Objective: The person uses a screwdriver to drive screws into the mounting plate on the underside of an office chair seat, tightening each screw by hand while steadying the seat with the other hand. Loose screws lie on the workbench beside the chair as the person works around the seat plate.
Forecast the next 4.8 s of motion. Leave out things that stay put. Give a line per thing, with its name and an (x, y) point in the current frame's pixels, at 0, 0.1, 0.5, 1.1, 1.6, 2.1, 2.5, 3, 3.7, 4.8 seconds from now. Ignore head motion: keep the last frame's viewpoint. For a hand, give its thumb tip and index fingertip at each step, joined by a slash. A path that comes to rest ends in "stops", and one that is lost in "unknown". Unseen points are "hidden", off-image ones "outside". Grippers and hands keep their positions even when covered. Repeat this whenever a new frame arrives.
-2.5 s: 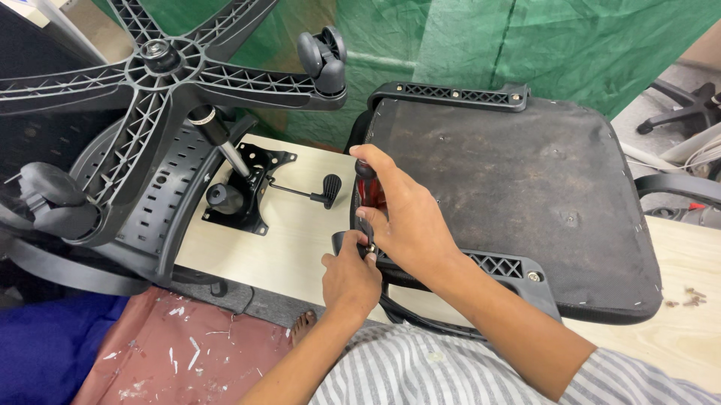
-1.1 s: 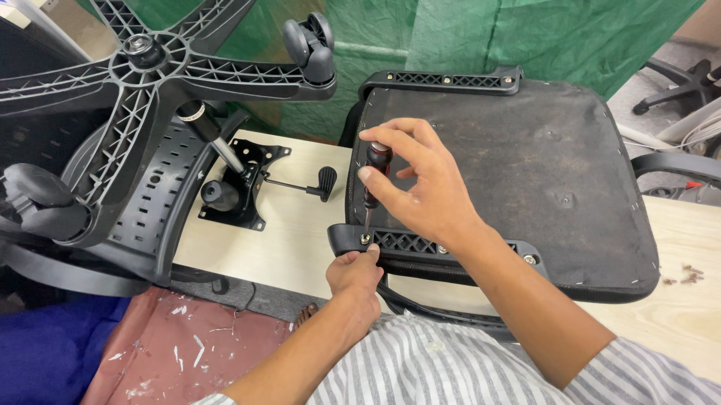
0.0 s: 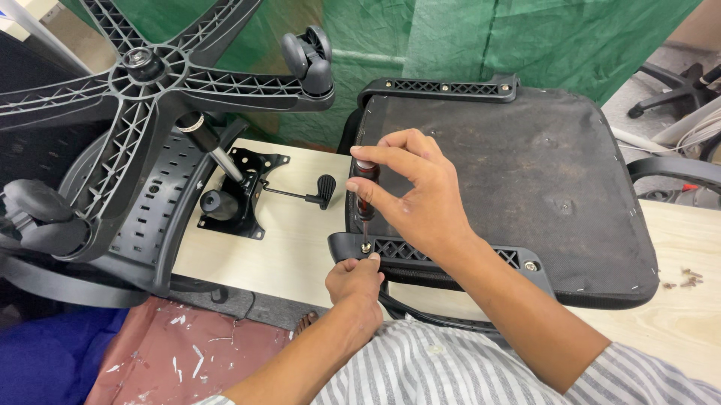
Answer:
right hand: (353, 188)/(357, 149) (353, 188)/(358, 147) (371, 184)/(358, 147) (365, 184)/(370, 149) (356, 197)/(365, 162) (363, 186)/(369, 153) (364, 191)/(370, 158) (362, 184)/(369, 156) (362, 183)/(371, 149) (374, 177)/(366, 145)

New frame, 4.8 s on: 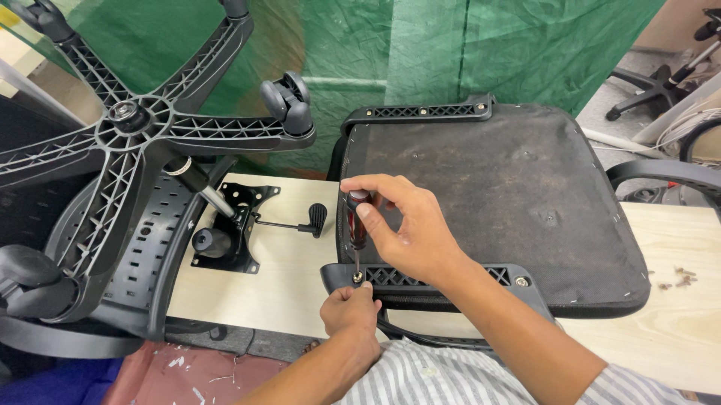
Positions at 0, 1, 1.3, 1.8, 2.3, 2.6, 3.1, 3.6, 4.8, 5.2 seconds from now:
red and black screwdriver: (357, 228) (360, 231) (361, 239) (360, 240) (361, 233) (360, 239) (364, 241) (360, 244) (352, 240) (353, 234)
left hand: (367, 283)/(361, 299) (366, 282)/(360, 301) (365, 282)/(360, 300) (364, 281)/(360, 295) (364, 281)/(355, 296) (364, 284)/(358, 296) (367, 286)/(351, 283) (369, 288)/(352, 279) (363, 291)/(347, 281) (364, 291)/(346, 284)
right hand: (358, 212)/(348, 182) (366, 213)/(356, 185) (357, 226)/(361, 195) (355, 228)/(359, 195) (371, 217)/(357, 189) (360, 226)/(356, 203) (354, 228)/(358, 200) (351, 234)/(349, 206) (343, 225)/(338, 196) (358, 216)/(342, 189)

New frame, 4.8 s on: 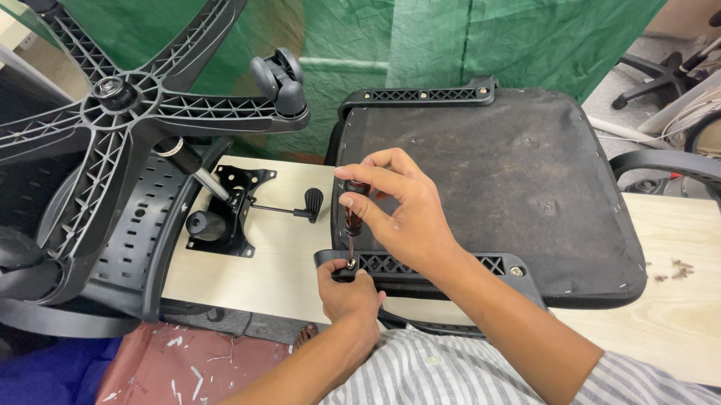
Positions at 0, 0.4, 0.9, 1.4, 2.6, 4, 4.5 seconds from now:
red and black screwdriver: (354, 219) (355, 214) (356, 218) (357, 215) (352, 216) (356, 205) (339, 207)
left hand: (364, 274)/(347, 264) (365, 274)/(346, 266) (364, 273)/(345, 266) (365, 273)/(346, 264) (365, 274)/(343, 270) (367, 268)/(341, 284) (369, 268)/(350, 284)
right hand: (345, 204)/(340, 173) (360, 196)/(344, 166) (345, 203)/(350, 175) (365, 195)/(355, 165) (370, 195)/(346, 181) (340, 206)/(354, 154) (335, 219)/(338, 176)

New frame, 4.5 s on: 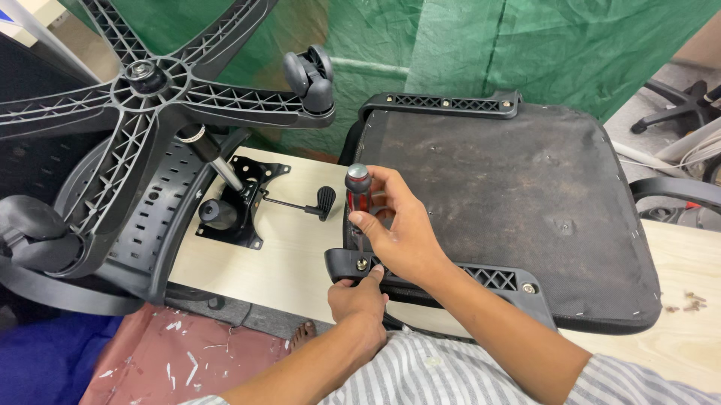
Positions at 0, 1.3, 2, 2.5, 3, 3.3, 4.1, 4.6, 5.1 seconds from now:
red and black screwdriver: (359, 205) (362, 207) (364, 201) (362, 202) (369, 201) (371, 201) (373, 197) stops
left hand: (380, 268)/(360, 282) (380, 266)/(365, 281) (380, 268)/(367, 282) (380, 268)/(367, 283) (381, 267)/(369, 280) (381, 267)/(370, 282) (383, 269)/(373, 282) stops
right hand: (354, 217)/(360, 174) (354, 228)/(356, 210) (364, 221)/(358, 214) (358, 226)/(364, 218) (362, 223)/(361, 213) (359, 227)/(367, 213) (366, 219)/(370, 206) (373, 215)/(362, 210) (366, 218)/(369, 207)

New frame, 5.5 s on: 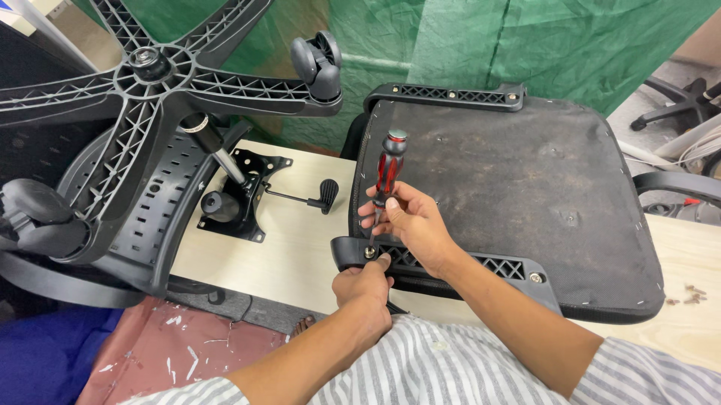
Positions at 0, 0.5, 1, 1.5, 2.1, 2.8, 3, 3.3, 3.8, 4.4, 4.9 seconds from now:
red and black screwdriver: (385, 181) (378, 189) (368, 187) (379, 187) (383, 180) (374, 185) (368, 186) (382, 182) (377, 187) (384, 184) (375, 181)
left hand: (387, 257)/(379, 271) (387, 255)/(379, 270) (387, 254)/(378, 270) (387, 255)/(377, 270) (386, 255)/(376, 271) (387, 255)/(377, 271) (387, 254)/(378, 270) (386, 254)/(378, 270) (377, 251)/(381, 269) (359, 253)/(372, 272) (366, 251)/(379, 269)
right hand: (384, 199)/(370, 193) (366, 214)/(360, 191) (371, 212)/(365, 190) (366, 210)/(367, 188) (379, 208)/(373, 176) (365, 213)/(373, 174) (368, 213)/(371, 175) (376, 206)/(369, 178) (366, 211)/(372, 181) (369, 208)/(374, 182) (372, 206)/(370, 180)

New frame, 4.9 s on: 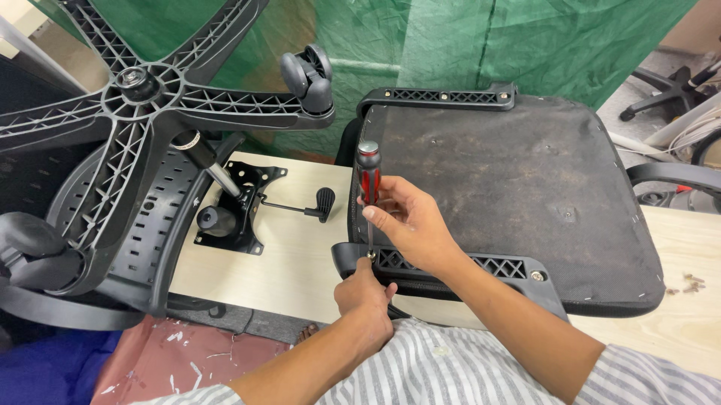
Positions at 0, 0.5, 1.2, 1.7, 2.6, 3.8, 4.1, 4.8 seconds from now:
red and black screwdriver: (370, 189) (377, 188) (390, 180) (408, 178) (417, 170) (374, 231) (371, 233) (378, 224)
left hand: (364, 258)/(378, 275) (370, 253)/(373, 281) (371, 252)/(377, 277) (378, 251)/(383, 272) (381, 247)/(382, 278) (395, 257)/(385, 275) (395, 257)/(386, 275) (382, 253)/(357, 264)
right hand: (367, 214)/(364, 188) (364, 211)/(368, 191) (374, 199)/(378, 176) (390, 187)/(390, 174) (399, 181)/(398, 171) (377, 255)/(391, 234) (376, 253)/(388, 240) (375, 247)/(384, 243)

